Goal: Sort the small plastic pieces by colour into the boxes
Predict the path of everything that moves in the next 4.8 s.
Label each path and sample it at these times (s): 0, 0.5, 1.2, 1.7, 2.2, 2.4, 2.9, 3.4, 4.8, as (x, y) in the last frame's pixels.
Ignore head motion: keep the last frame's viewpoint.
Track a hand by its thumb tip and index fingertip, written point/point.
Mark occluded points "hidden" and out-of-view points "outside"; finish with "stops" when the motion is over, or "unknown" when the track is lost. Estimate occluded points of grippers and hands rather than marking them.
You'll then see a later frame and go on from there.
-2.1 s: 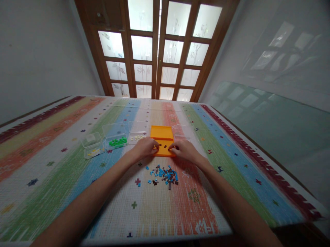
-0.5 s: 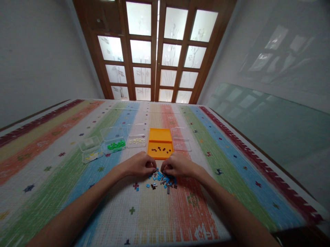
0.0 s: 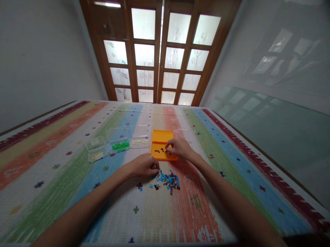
small brown plastic piece: (158, 168) (158, 151) (156, 145) hidden hidden hidden hidden hidden hidden
small brown plastic piece: hidden hidden hidden hidden (161, 170) (162, 158) (161, 150) stops
left hand: (156, 171)/(157, 175) (155, 154)/(157, 155) (153, 146)/(155, 148) (160, 164)/(164, 166) (158, 169)/(162, 173) (159, 159)/(162, 162) (157, 152)/(158, 155) (158, 151)/(158, 155) (156, 150)/(158, 151)
right hand: (168, 149)/(166, 149) (169, 148)/(166, 147) (170, 148)/(166, 148) (167, 146)/(166, 146) (174, 158)/(169, 159) (177, 172)/(170, 173) (178, 172)/(170, 175) (175, 172)/(170, 175) (166, 151)/(162, 152)

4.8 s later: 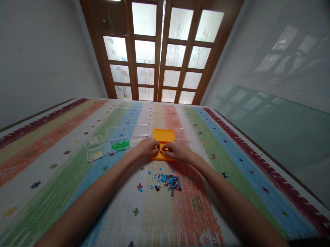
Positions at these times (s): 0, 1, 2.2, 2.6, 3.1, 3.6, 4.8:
small brown plastic piece: hidden hidden (172, 175) (173, 169) (171, 147) (172, 147) hidden
left hand: (156, 149)/(159, 151) (158, 152)/(160, 153) (162, 175)/(165, 177) (168, 179)/(167, 182) (163, 180)/(167, 181) (161, 179)/(167, 180) (157, 175)/(159, 177)
right hand: (166, 151)/(163, 152) (175, 156)/(170, 156) (174, 177)/(171, 178) (175, 171)/(174, 171) (173, 148)/(172, 148) (175, 149)/(172, 149) (170, 179)/(168, 181)

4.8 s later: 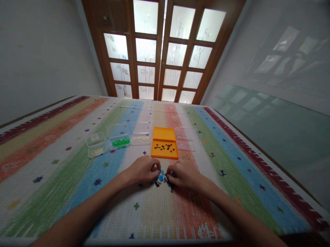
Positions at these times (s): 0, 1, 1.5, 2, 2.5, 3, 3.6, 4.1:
small brown plastic piece: (166, 175) (168, 168) (166, 150) (168, 150) (169, 149) hidden hidden hidden
small brown plastic piece: hidden (158, 167) (159, 166) (157, 165) (158, 168) (159, 168) (159, 165) (160, 150)
left hand: (157, 172)/(159, 174) (157, 169)/(158, 170) (158, 168)/(158, 170) (157, 166)/(157, 169) (156, 168)/(157, 171) (157, 170)/(158, 171) (156, 167)/(156, 167) (157, 151)/(158, 152)
right hand: (169, 176)/(168, 178) (171, 168)/(170, 168) (169, 150)/(167, 152) (172, 150)/(168, 150) (172, 151)/(169, 152) (180, 155)/(177, 157) (181, 157)/(177, 159) (181, 157)/(178, 160)

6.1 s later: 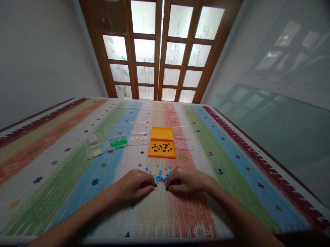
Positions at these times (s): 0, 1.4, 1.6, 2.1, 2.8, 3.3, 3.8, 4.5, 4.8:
long brown plastic piece: (167, 188) (170, 153) (170, 151) hidden hidden hidden hidden hidden hidden
left hand: (153, 188)/(155, 189) (150, 191)/(153, 196) (152, 189)/(155, 191) (150, 194)/(152, 199) (152, 190)/(155, 192) (152, 181)/(154, 183) (163, 179)/(168, 180) (157, 182)/(170, 181) (156, 176)/(162, 176)
right hand: (171, 189)/(165, 192) (173, 153)/(169, 155) (174, 151)/(169, 153) (175, 170)/(172, 170) (179, 175)/(178, 176) (173, 169)/(171, 169) (176, 173)/(175, 174) (176, 170)/(169, 172) (176, 170)/(168, 173)

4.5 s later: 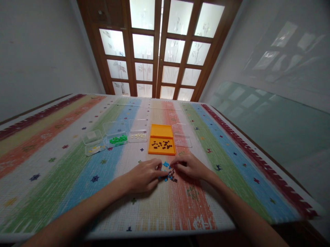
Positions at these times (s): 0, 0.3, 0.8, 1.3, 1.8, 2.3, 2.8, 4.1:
left hand: (158, 178)/(170, 177) (156, 173)/(162, 173) (153, 175)/(161, 176) (153, 174)/(160, 177) (154, 172)/(162, 171) (156, 175)/(163, 177) (157, 177)/(165, 179) (165, 183)/(168, 183)
right hand: (176, 166)/(169, 168) (176, 166)/(167, 169) (175, 170)/(165, 173) (174, 171)/(164, 175) (174, 170)/(165, 174) (175, 171)/(166, 174) (177, 178)/(169, 181) (173, 176)/(172, 178)

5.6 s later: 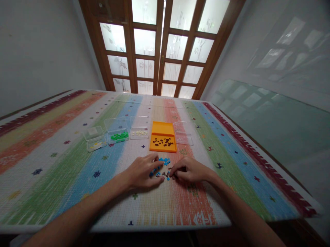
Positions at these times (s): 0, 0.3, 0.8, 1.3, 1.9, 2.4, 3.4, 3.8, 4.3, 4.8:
left hand: (163, 178)/(164, 169) (166, 190)/(164, 188) (165, 187)/(163, 189) (164, 186)/(160, 190) (153, 164)/(155, 167) (150, 174)/(155, 163) (159, 169)/(159, 161) (161, 164)/(161, 158) (153, 164)/(158, 159) (154, 160)/(159, 158)
right hand: (179, 174)/(168, 179) (177, 173)/(167, 176) (176, 171)/(167, 175) (177, 171)/(169, 176) (173, 173)/(162, 176) (166, 173)/(157, 176) (174, 163)/(168, 167) (168, 165)/(168, 165) (171, 162)/(169, 166) (175, 161)/(171, 162)

